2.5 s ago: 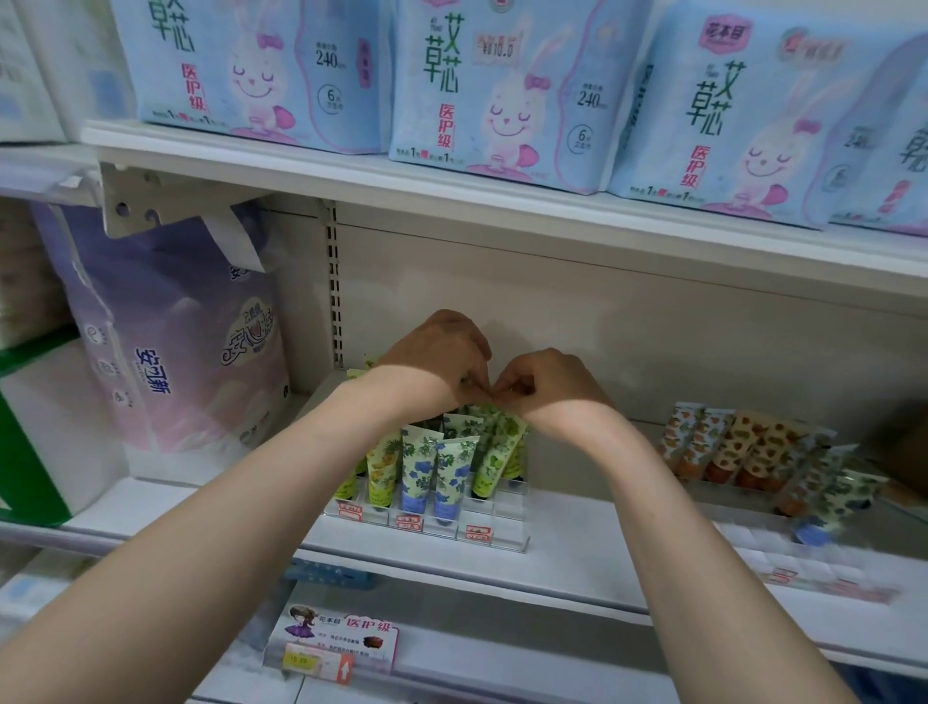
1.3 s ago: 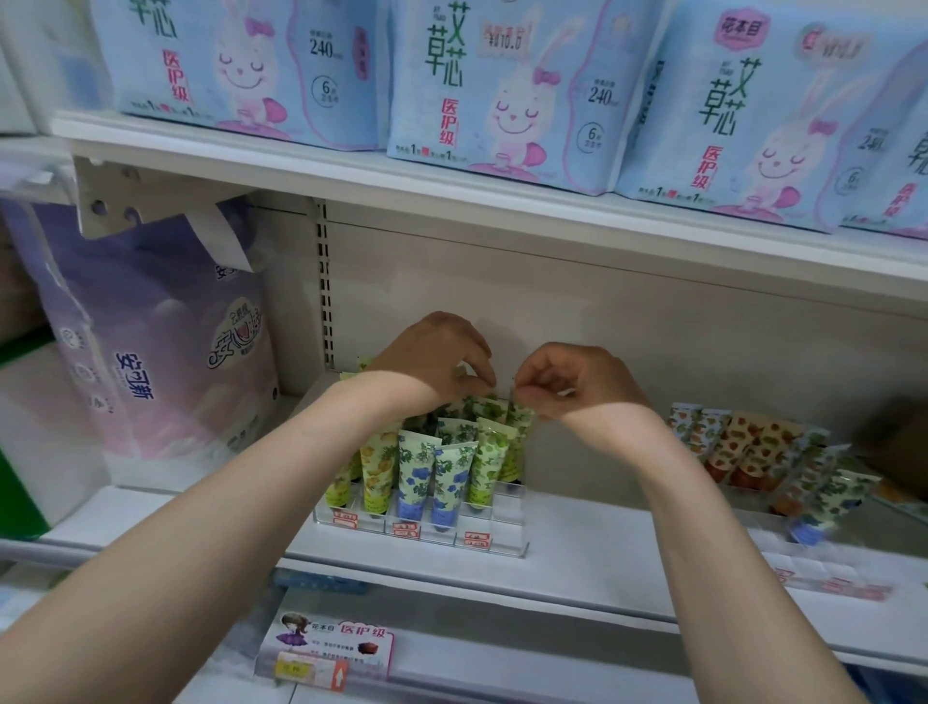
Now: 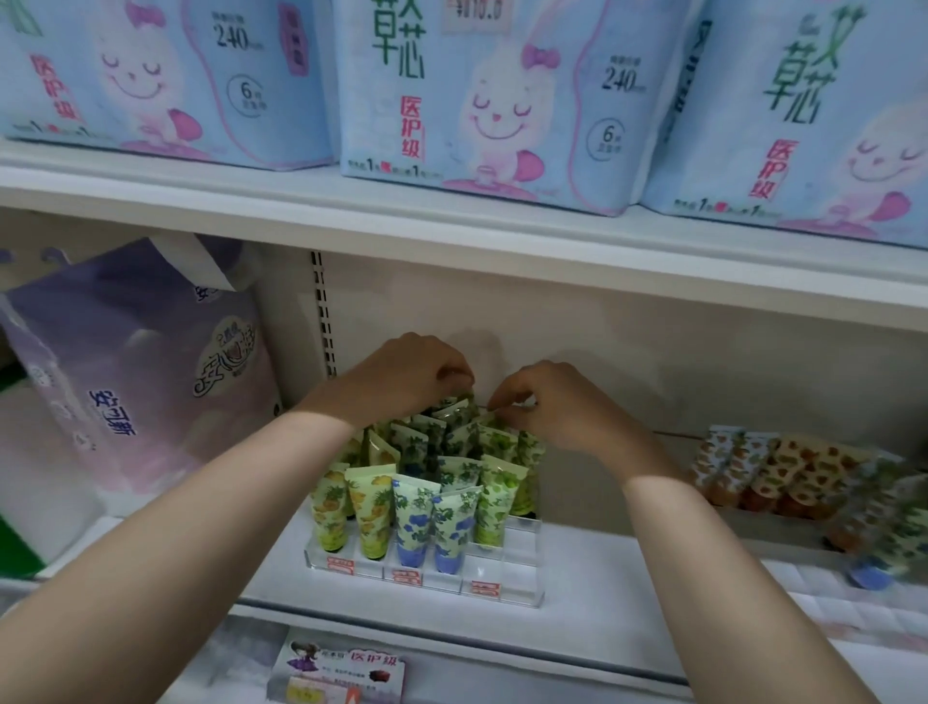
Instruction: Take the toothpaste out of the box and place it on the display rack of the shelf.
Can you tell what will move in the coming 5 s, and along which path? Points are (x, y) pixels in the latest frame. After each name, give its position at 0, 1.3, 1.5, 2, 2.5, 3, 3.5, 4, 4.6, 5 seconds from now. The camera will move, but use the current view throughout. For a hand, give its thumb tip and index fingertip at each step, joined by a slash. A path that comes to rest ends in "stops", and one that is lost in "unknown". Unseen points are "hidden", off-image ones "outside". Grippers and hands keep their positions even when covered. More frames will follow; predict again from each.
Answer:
green fruit-print tube: (458, 411) (478, 424) (475, 423) (483, 411) stops
left hand: (471, 378)/(473, 383) (493, 408)/(503, 402) (494, 405)/(504, 400) (499, 401)/(508, 396) (437, 380)/(448, 375) (439, 396)/(445, 391) (441, 398)/(444, 393) (443, 400)/(444, 396) (445, 401)/(448, 396) (445, 399)/(451, 392)
right hand: (494, 412)/(484, 409) (530, 450)/(542, 444) (528, 454)/(539, 446) (519, 411)/(526, 409) (464, 414)/(461, 405) (463, 412)/(461, 413) (458, 409)/(458, 409) (466, 392)/(468, 395) (448, 429)/(453, 423) (438, 423)/(436, 414)

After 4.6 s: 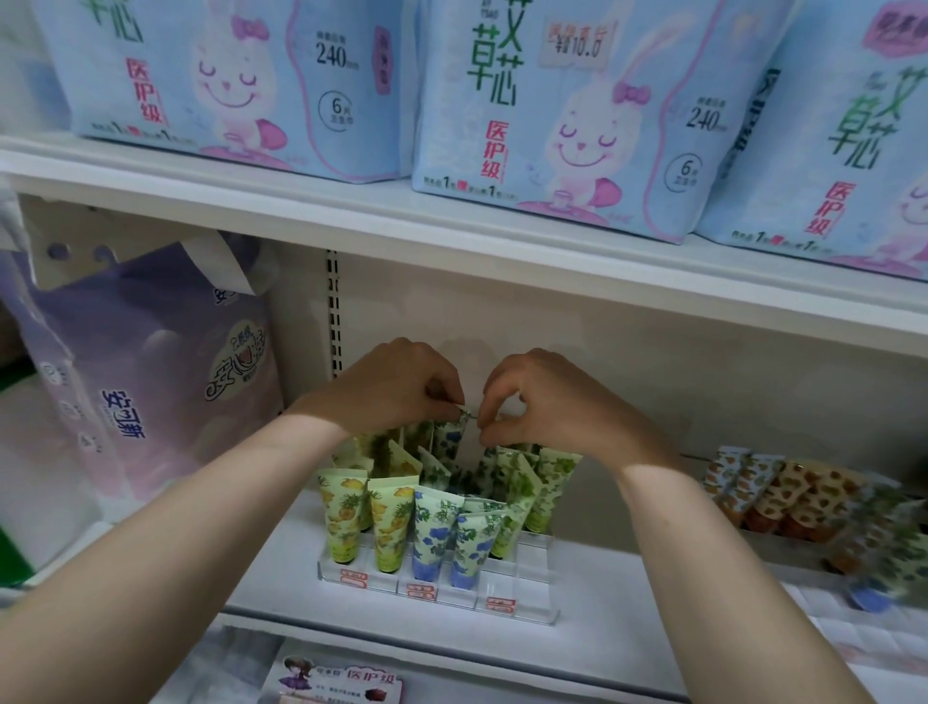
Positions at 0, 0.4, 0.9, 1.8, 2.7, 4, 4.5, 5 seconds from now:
blueberry-print tube: (477, 444) (474, 449) (476, 448) (480, 447) (482, 448) (486, 447) (484, 448) (487, 428)
right hand: (469, 441)/(475, 436) (459, 435)/(459, 426) (436, 456)/(429, 445) (493, 414)/(493, 410) (524, 385)/(514, 395) (505, 430)/(505, 430) (473, 445)/(472, 438) (508, 379)/(501, 380)

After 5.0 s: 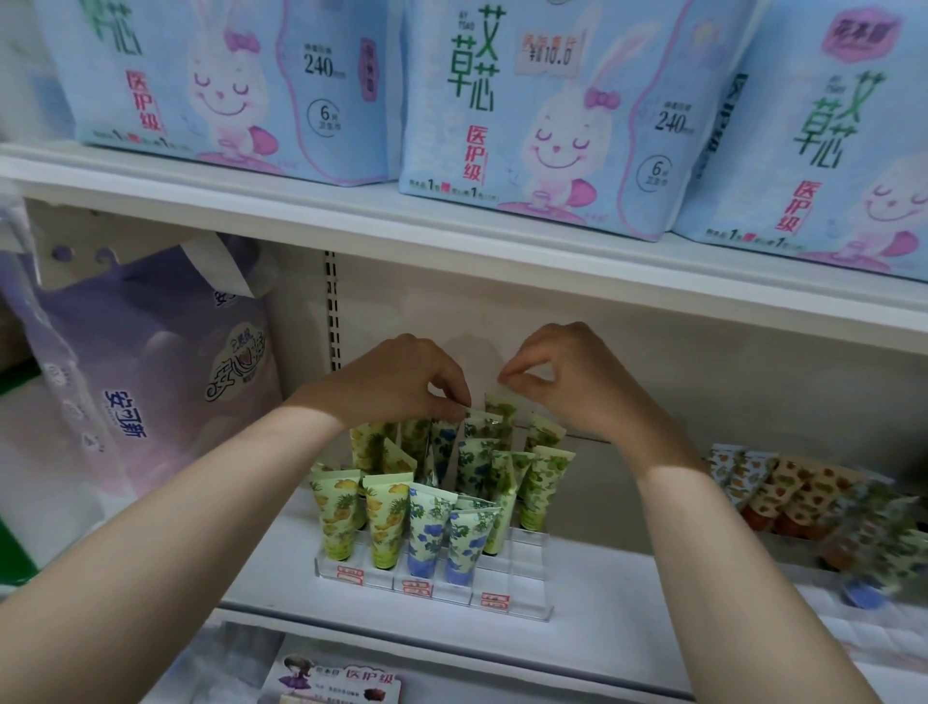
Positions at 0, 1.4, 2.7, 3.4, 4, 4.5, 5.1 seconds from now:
green fruit-print tube: (500, 415) (511, 433) (516, 435) (516, 435) hidden hidden hidden
left hand: (469, 412)/(473, 404) (474, 412)/(477, 404) (483, 404)/(483, 400) (484, 407)/(487, 404) (434, 414)/(445, 405) (421, 441)/(433, 433) (416, 434)/(424, 429)
right hand: (502, 378)/(495, 379) (519, 423)/(513, 420) (561, 434)/(553, 424) (553, 430)/(542, 416) (458, 428)/(444, 425) (415, 455)/(438, 461) (418, 434)/(427, 442)

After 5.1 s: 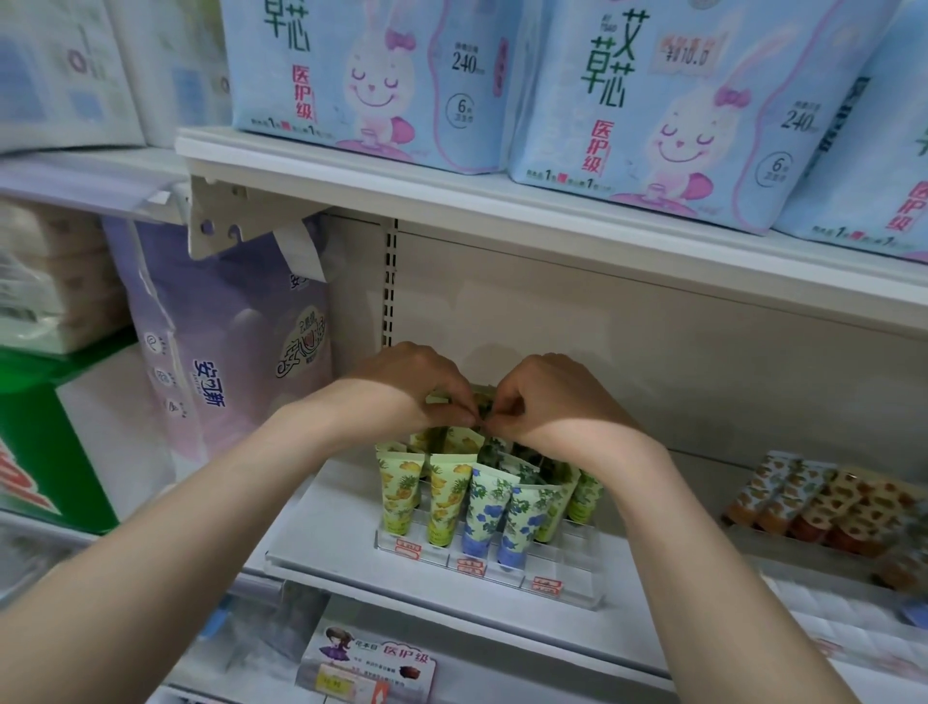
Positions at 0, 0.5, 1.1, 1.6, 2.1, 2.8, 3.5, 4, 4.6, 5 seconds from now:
blueberry-print tube: hidden (493, 436) (498, 411) (493, 423) (497, 400) (493, 403) (494, 405) (497, 414) (511, 413) (517, 409)
blueberry-print tube: (523, 523) (523, 523) (523, 523) (523, 523) (523, 523) (523, 523) (523, 523) (523, 523) (529, 526) (539, 491)
left hand: (478, 419)/(485, 415) (475, 419)/(479, 414) (480, 422)/(477, 416) (478, 422)/(478, 417) (501, 395)/(492, 354) (507, 384)/(498, 370) (506, 382)/(496, 373) (514, 395)/(505, 380) (525, 391)/(520, 381) (535, 395)/(525, 387)
right hand: (480, 419)/(487, 428) (492, 401)/(500, 413) (504, 364)/(516, 376) (490, 379)/(499, 389) (504, 349)/(512, 359) (499, 360)/(508, 362) (508, 461)/(516, 454) (513, 464)/(516, 459) (536, 487)/(544, 485) (553, 426)/(557, 434)

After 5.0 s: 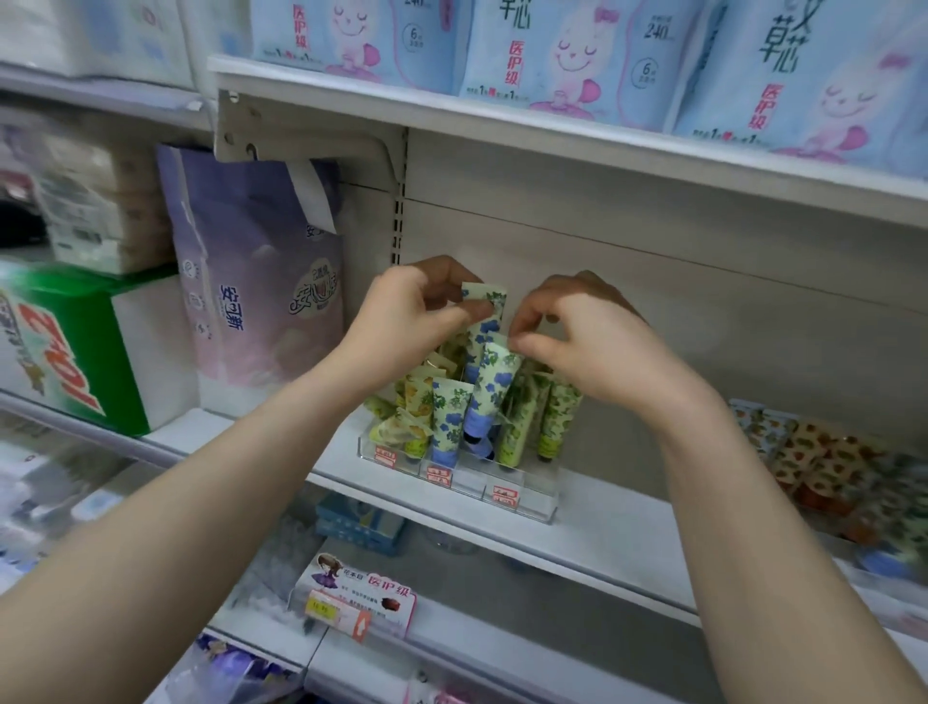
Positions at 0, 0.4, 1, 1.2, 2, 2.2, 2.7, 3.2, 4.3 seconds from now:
blueberry-print tube: (481, 328) (478, 324) (509, 347) (507, 350) (466, 325) (458, 313) (453, 296) (450, 284) (453, 304)
blueberry-print tube: (490, 390) (529, 402) (612, 460) (607, 471) (616, 493) stops
left hand: (491, 307)/(483, 300) (490, 293)/(482, 289) (520, 313)/(512, 308) (519, 315)/(513, 311) (475, 292)/(469, 287) (465, 282)/(457, 277) (455, 269)/(447, 262) (450, 259)/(445, 247) (455, 278)/(450, 264)
right hand: (505, 333)/(508, 339) (543, 344)/(547, 348) (633, 406)/(635, 410) (630, 424)/(632, 427) (488, 392)/(497, 385) (481, 408)/(493, 400) (481, 356)/(487, 360) (471, 340)/(475, 341) (452, 352)/(457, 364)

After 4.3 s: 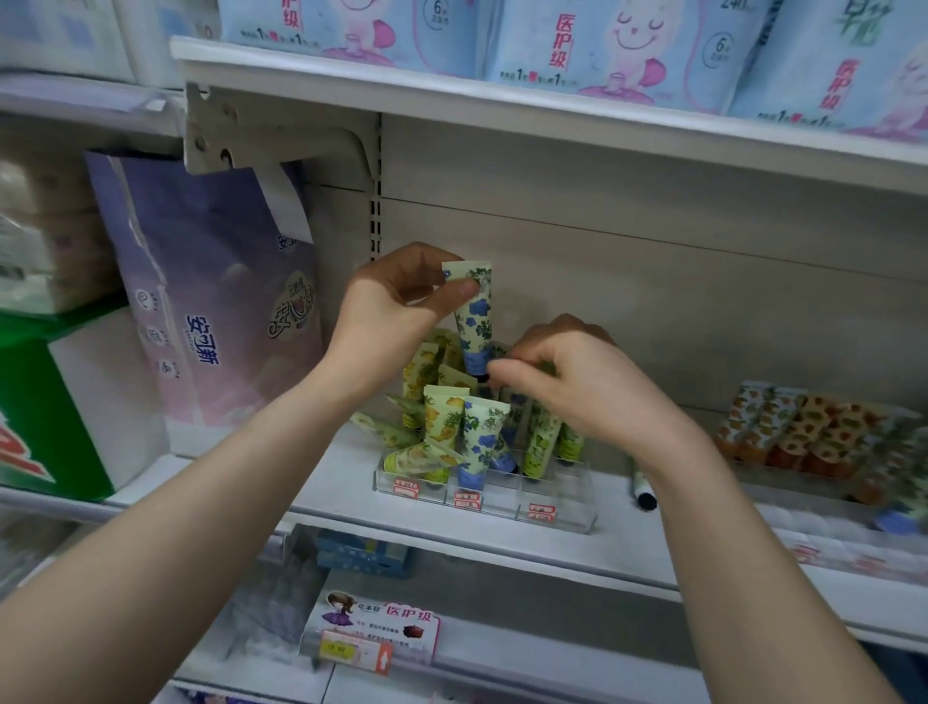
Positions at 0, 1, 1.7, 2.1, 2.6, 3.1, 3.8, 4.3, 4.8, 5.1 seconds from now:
blueberry-print tube: (473, 316) (507, 299) (472, 290) (457, 294) (464, 312) (487, 313) (490, 317) (473, 311) (464, 316) (471, 317)
yellow pineapple-print tube: (386, 431) (386, 431) (386, 431) (386, 431) (386, 431) (386, 431) (386, 431) (386, 431) (389, 416) (407, 395)
yellow pineapple-print tube: (407, 408) (407, 408) (407, 408) (412, 409) (409, 410) (429, 387) (440, 374) (403, 391) hidden hidden
left hand: (473, 287)/(467, 272) (451, 297)/(457, 280) (432, 350)/(438, 336) (404, 394)/(410, 379) (401, 397)/(403, 389) (436, 354)/(442, 346) (455, 349)/(469, 341) (417, 359)/(396, 380) (386, 419)/(394, 403) (416, 377)/(419, 353)
right hand: (480, 370)/(482, 381) (501, 281)/(505, 260) (467, 262)/(466, 253) (453, 266)/(451, 258) (456, 283)/(463, 264) (485, 286)/(484, 275) (489, 291)/(490, 277) (472, 284)/(470, 270) (462, 292)/(461, 276) (472, 293)/(469, 278)

